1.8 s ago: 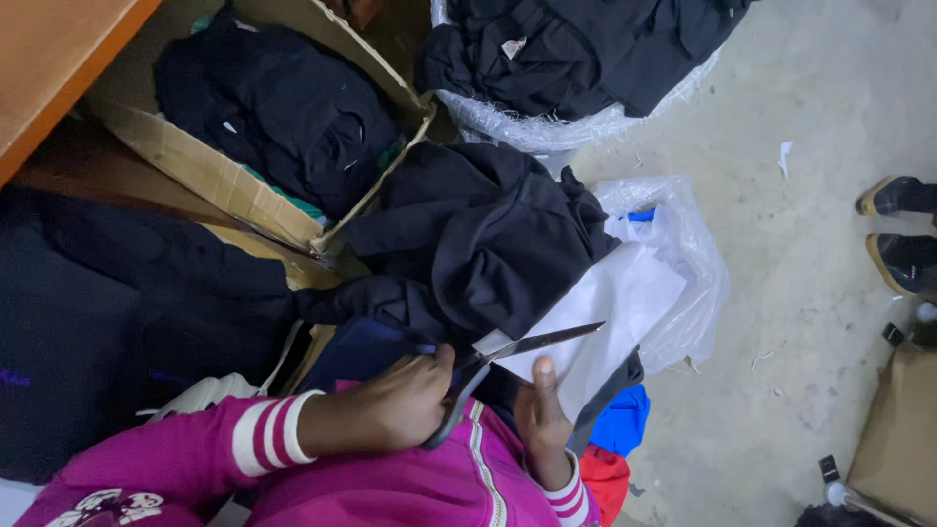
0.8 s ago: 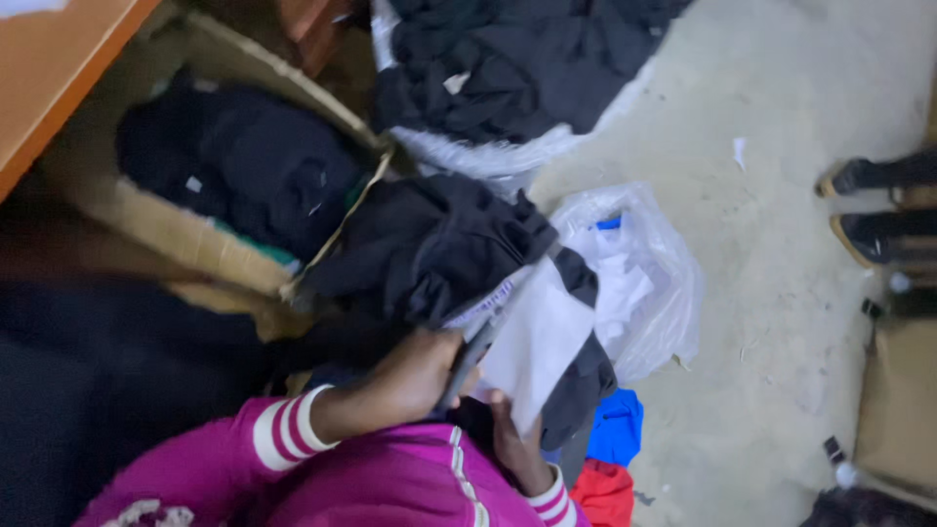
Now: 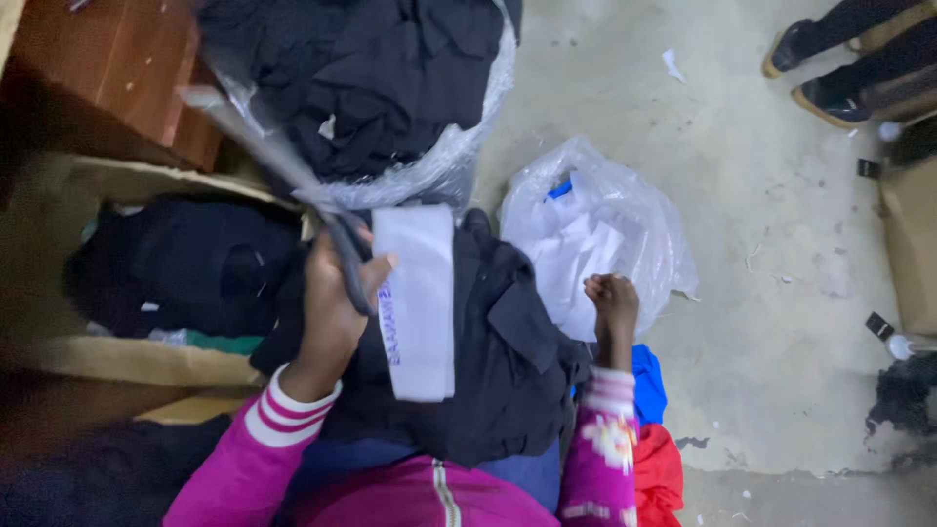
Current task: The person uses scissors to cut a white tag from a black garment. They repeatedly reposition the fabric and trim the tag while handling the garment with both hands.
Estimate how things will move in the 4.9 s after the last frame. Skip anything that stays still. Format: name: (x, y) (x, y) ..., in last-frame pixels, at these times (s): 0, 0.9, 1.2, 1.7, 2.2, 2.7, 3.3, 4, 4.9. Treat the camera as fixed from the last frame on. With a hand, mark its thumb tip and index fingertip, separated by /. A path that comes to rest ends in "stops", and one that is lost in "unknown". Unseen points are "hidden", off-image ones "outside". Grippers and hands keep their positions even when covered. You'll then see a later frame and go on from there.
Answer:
black-handled scissors: (310, 198) (338, 363) (337, 336) (401, 364) (415, 427) (435, 401) (406, 423) (405, 401) (422, 426)
black garment: (461, 344) (340, 360) (389, 340) (354, 339) (371, 340) (368, 338) (398, 320) (397, 315) (418, 310)
white tag with purple lettering: (416, 302) (465, 369) (409, 332) (432, 316) (506, 313) (480, 334) (504, 378) (487, 385) (495, 411)
left hand: (396, 264)/(370, 248) (426, 452)/(417, 407) (402, 393)/(386, 370) (419, 439)/(396, 413) (389, 489)/(377, 483) (424, 470)/(409, 444) (343, 451)/(349, 431) (350, 467)/(359, 448) (381, 473)/(383, 457)
right hand: (578, 287)/(589, 275) (566, 324)/(555, 356) (464, 286)/(472, 290) (412, 414)/(413, 384) (511, 360)/(509, 345) (475, 393)/(470, 378) (517, 373)/(519, 378) (453, 420)/(449, 396) (444, 453)/(435, 445)

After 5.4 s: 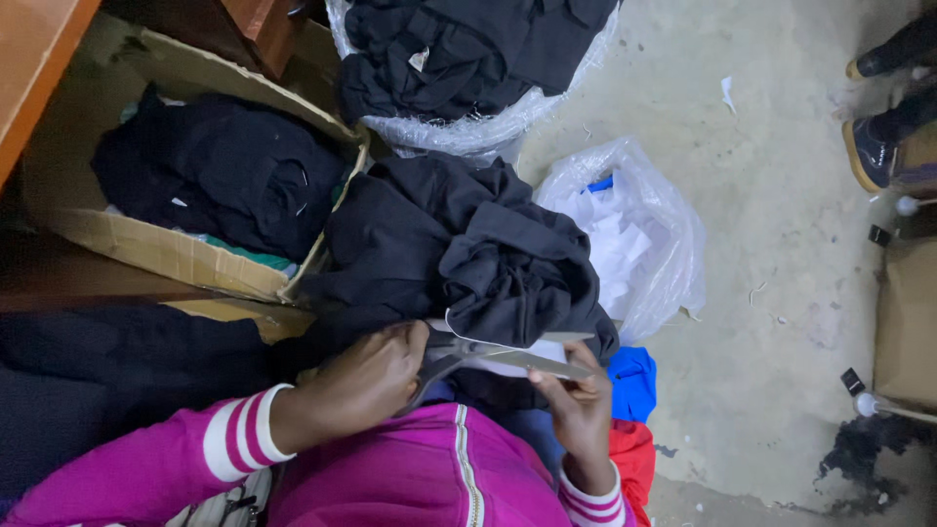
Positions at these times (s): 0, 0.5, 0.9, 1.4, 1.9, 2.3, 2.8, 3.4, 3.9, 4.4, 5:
black-handled scissors: (468, 350) (472, 348) (544, 262) (244, 109) (433, 245) (528, 283) (457, 276) (384, 189) (447, 247) (421, 203) (487, 232)
black garment: (468, 256) (460, 256) (442, 230) (249, 174) (236, 186) stops
black garment: hidden hidden hidden (481, 290) (481, 290) (482, 284) (489, 300) (472, 282) (443, 285) (456, 283) (453, 286)
white tag with purple lettering: (520, 353) (485, 324) (538, 334) (639, 255) hidden hidden hidden hidden hidden hidden hidden
white tag with purple lettering: hidden hidden hidden hidden hidden hidden (501, 367) (492, 285) (545, 280) (514, 263) (531, 300)
left hand: (410, 382)/(418, 361) (417, 390)/(417, 380) (520, 283)/(501, 260) (224, 197)/(183, 145) (431, 306)/(417, 287) (537, 350)/(511, 312) (468, 396)/(486, 339) (406, 242)/(378, 223) (463, 295)/(453, 291) (474, 283)/(463, 258) (492, 307)/(485, 285)
right hand: (534, 376)/(535, 374) (500, 374)/(508, 378) (591, 340)/(602, 343) (666, 300)/(673, 298) (610, 275)/(592, 281) (549, 347)/(542, 321) (473, 335)/(463, 327) (536, 293)/(535, 295) (618, 245)/(597, 241) (592, 306)/(617, 303) (530, 344)/(523, 329)

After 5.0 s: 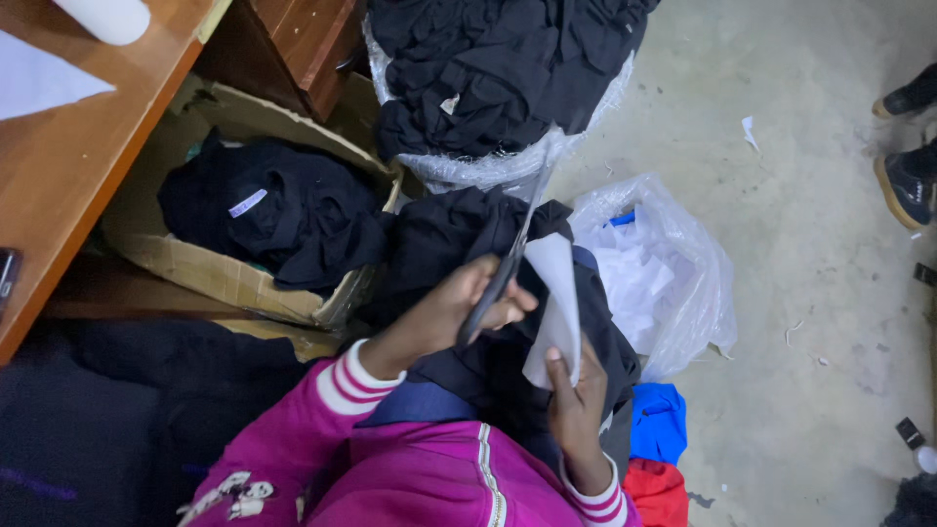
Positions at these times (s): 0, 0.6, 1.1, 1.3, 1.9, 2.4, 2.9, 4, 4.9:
black-handled scissors: (515, 252) (474, 387) (469, 383) (472, 379) (485, 360) (489, 340) (510, 207) (590, 241) (444, 278)
black garment: (483, 300) (489, 290) (469, 295) (465, 291) (455, 278) (461, 281) (530, 311) (500, 314) (486, 303)
white tag with purple lettering: (555, 310) (595, 308) (571, 322) (556, 326) (532, 323) (486, 316) (554, 287) (557, 308) (509, 294)
plain white offcut: hidden hidden hidden hidden (556, 332) (542, 339) (696, 315) hidden hidden
left hand: (519, 320)/(512, 300) (439, 432)/(425, 417) (439, 441)/(426, 430) (443, 433)/(434, 420) (478, 414)/(468, 417) (481, 394)/(467, 385) (513, 266)/(504, 239) (569, 261)/(557, 253) (479, 338)/(473, 317)
right hand: (555, 359)/(548, 346) (582, 355)/(575, 328) (549, 368)/(545, 338) (530, 375)/(532, 347) (513, 387)/(506, 369) (508, 392)/(503, 376) (669, 330)/(678, 323) (552, 341)/(514, 358) (568, 285)/(577, 273)

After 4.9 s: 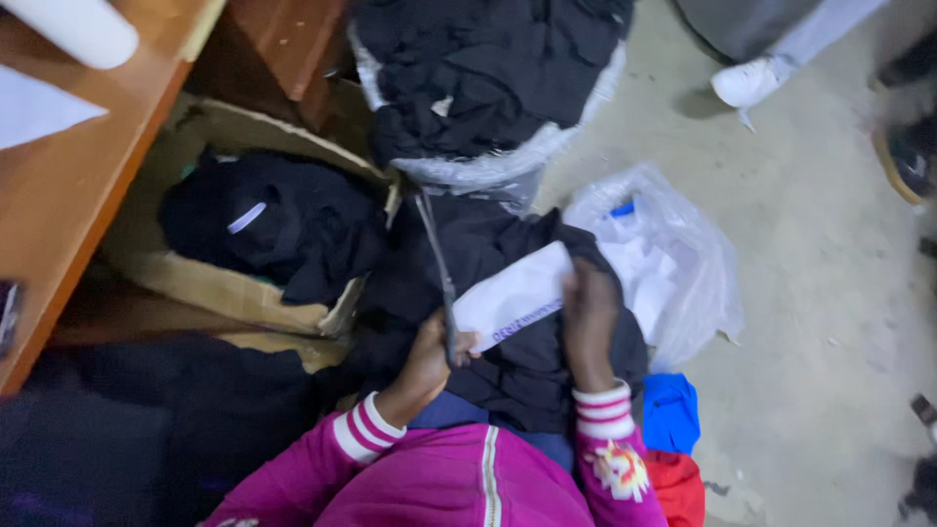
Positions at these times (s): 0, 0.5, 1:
black-handled scissors: (447, 285) (490, 317) (492, 365)
white tag with purple lettering: (512, 297) (539, 275) (606, 292)
left hand: (486, 343)/(478, 322) (513, 363)/(504, 344) (470, 423)/(461, 408)
right hand: (571, 284)/(579, 271) (512, 354)/(506, 338) (606, 340)/(602, 329)

